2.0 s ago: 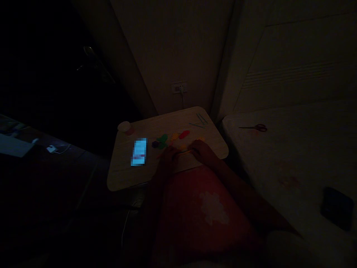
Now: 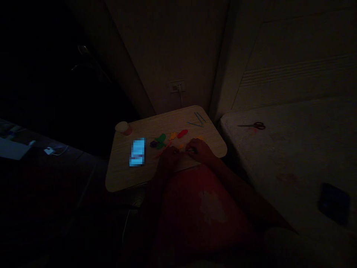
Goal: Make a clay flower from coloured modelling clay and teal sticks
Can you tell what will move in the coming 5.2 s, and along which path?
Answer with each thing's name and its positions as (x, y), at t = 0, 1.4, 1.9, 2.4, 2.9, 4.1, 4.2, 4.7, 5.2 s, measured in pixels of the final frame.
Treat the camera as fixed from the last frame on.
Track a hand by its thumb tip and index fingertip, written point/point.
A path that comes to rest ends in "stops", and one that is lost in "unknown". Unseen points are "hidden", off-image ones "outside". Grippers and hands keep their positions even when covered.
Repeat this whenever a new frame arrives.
blue plastic clay tool: hidden (186, 152) (184, 151) (186, 150) (185, 152) (194, 151) stops
left hand: (179, 157)/(185, 155) (179, 156)/(180, 155) (178, 156)/(179, 156) (183, 158)/(185, 155) (179, 156)/(180, 156) (186, 155)/(189, 154) stops
right hand: (186, 152)/(187, 151) (186, 154)/(185, 150) (187, 150)/(188, 149) (190, 149)/(189, 149) (192, 149)/(191, 150) (201, 157)/(199, 157) (199, 157)/(198, 156) (195, 159)/(195, 158) (195, 158)/(195, 157)

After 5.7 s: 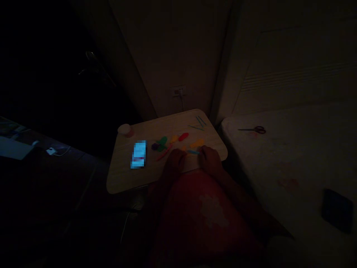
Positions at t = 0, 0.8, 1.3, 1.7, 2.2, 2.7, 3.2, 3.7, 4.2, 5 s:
right hand: (201, 152)/(199, 153) (193, 153)/(196, 152) (191, 153)/(194, 151) (193, 148)/(195, 152) (190, 151)/(192, 150) (190, 148)/(193, 151) (189, 152)/(192, 151) (191, 149)/(193, 151) (190, 152)/(193, 152) (193, 149)/(195, 150)

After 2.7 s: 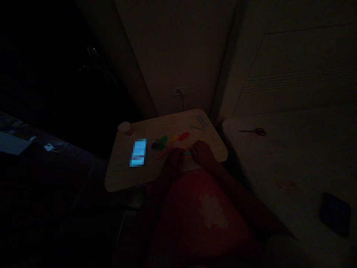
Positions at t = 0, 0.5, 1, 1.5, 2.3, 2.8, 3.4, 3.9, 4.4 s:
blue plastic clay tool: (188, 153) (188, 153) (188, 153) (188, 154) (189, 153) (192, 151) (193, 157) (196, 154) (189, 155)
right hand: (190, 148)/(193, 151) (189, 152)/(192, 151) (191, 149)/(193, 151) (190, 152)/(193, 152) (193, 149)/(195, 150) (196, 146)/(196, 150) (192, 157)/(190, 157) (191, 155)/(195, 148) (193, 151)/(193, 153)

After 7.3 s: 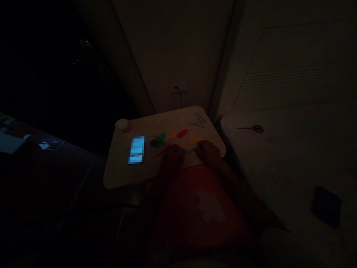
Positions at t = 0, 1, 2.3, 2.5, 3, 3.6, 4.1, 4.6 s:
left hand: (183, 156)/(186, 152) (182, 154)/(183, 154) (181, 154)/(182, 153) (181, 154)/(183, 153) (182, 154)/(183, 155) (182, 154)/(183, 155) (180, 154)/(180, 155) (176, 152)/(178, 151)
right hand: (195, 150)/(199, 150) (199, 143)/(201, 148) (197, 139)/(196, 139) (191, 151)/(189, 148) (191, 149)/(190, 150) (192, 156)/(185, 153) (188, 158)/(182, 154) (183, 152)/(181, 150)

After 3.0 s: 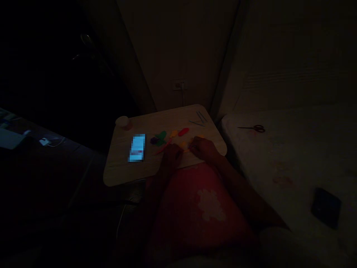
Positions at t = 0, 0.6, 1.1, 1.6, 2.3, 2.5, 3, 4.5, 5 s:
left hand: (182, 152)/(183, 153) (183, 153)/(183, 154) (180, 153)/(180, 153) (177, 150)/(178, 149) (181, 153)/(179, 154) (182, 154)/(179, 155) (182, 154)/(178, 155) (180, 151)/(178, 151) (184, 143)/(185, 141)
right hand: (191, 148)/(191, 149) (192, 155)/(185, 152) (189, 156)/(183, 153) (184, 151)/(182, 148) (184, 154)/(182, 153) (184, 155)/(182, 155) (183, 156)/(182, 157) (188, 152)/(188, 152) (194, 149)/(194, 149)

